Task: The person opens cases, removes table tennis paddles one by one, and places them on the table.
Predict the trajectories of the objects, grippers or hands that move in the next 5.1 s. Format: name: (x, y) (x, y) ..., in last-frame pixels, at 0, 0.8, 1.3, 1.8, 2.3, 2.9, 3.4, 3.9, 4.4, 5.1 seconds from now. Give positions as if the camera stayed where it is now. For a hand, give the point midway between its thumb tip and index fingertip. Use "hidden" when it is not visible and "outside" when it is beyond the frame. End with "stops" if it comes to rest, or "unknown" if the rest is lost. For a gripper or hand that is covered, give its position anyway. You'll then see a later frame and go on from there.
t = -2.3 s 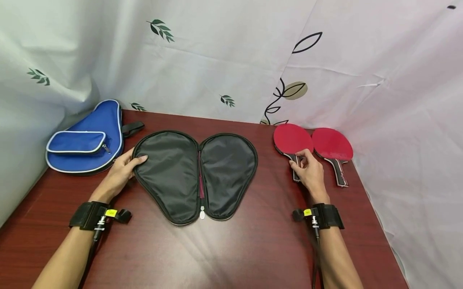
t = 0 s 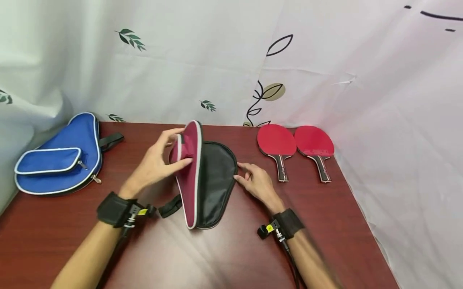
maroon paddle case with white trim: (201, 177) (206, 180) (200, 179) (164, 159) (147, 148) stops
blue paddle case with white trim: (63, 159) (63, 159) (63, 159) (63, 159) (63, 159) (63, 159) (59, 161) (60, 231) (173, 261) (197, 202)
left hand: (185, 146) (224, 163) (218, 206) (179, 182) (158, 168) (131, 149) (69, 157) (63, 239) (175, 274) (188, 206)
right hand: (237, 171) (237, 174) (238, 172) (235, 174) (235, 175) (235, 175) (235, 175) (236, 174) (236, 175) (197, 210)

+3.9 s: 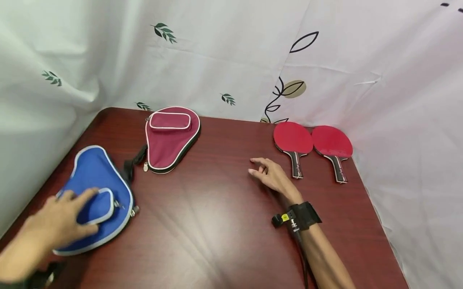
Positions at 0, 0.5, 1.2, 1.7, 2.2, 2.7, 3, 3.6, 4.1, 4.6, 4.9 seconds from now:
maroon paddle case with white trim: (171, 137) (171, 137) (171, 137) (168, 136) (120, 134) (112, 132) stops
blue paddle case with white trim: (95, 202) (192, 238) (216, 188) (215, 188) (217, 187) (220, 187) (221, 187) (221, 180) (222, 169) stops
left hand: (97, 210) (193, 250) (207, 190) (178, 146) (131, 142) unknown
right hand: (252, 167) (252, 167) (216, 195) (215, 196) (216, 195) (228, 181) (250, 168) (255, 205) (251, 199) stops

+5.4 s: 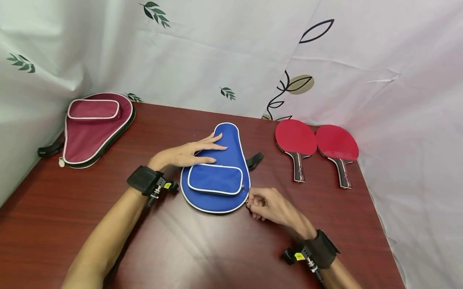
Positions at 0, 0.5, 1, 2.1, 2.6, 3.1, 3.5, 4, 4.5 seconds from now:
left hand: (220, 156) (223, 158) (224, 158) (219, 182) (220, 179) (221, 177) (223, 151) (222, 155) (217, 154)
right hand: (251, 210) (250, 211) (247, 214) (248, 216) stops

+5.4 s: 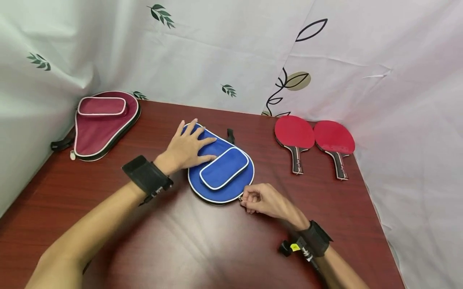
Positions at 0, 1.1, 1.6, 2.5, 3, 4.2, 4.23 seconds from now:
left hand: (215, 148) (208, 151) (207, 150) (203, 153) (202, 153) (203, 158) (204, 158)

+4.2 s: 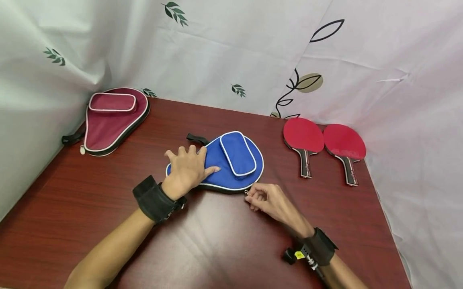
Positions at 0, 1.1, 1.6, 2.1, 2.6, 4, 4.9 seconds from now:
blue paddle case with white trim: (221, 164) (220, 169) (221, 170) (223, 173) (219, 177) (223, 174) (225, 169)
left hand: (212, 158) (212, 175) (215, 156) (237, 153) (230, 151) (229, 148) (229, 143)
right hand: (248, 204) (247, 201) (248, 198) (250, 197) (250, 195) (246, 203) (246, 219)

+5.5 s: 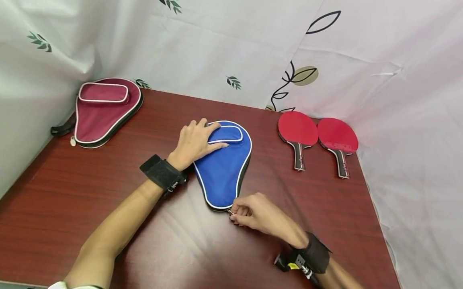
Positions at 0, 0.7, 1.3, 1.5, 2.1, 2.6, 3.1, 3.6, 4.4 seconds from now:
blue paddle case with white trim: (221, 162) (225, 161) (227, 160) (225, 162) (226, 164) (225, 163) (224, 161) (217, 163) (194, 165)
left hand: (224, 135) (225, 135) (225, 137) (226, 137) (237, 144) (251, 170) (249, 153) (213, 128) (140, 131)
right hand: (233, 222) (213, 215) (209, 206) (231, 181) (252, 170) (251, 171) (249, 170) (249, 171) (250, 167)

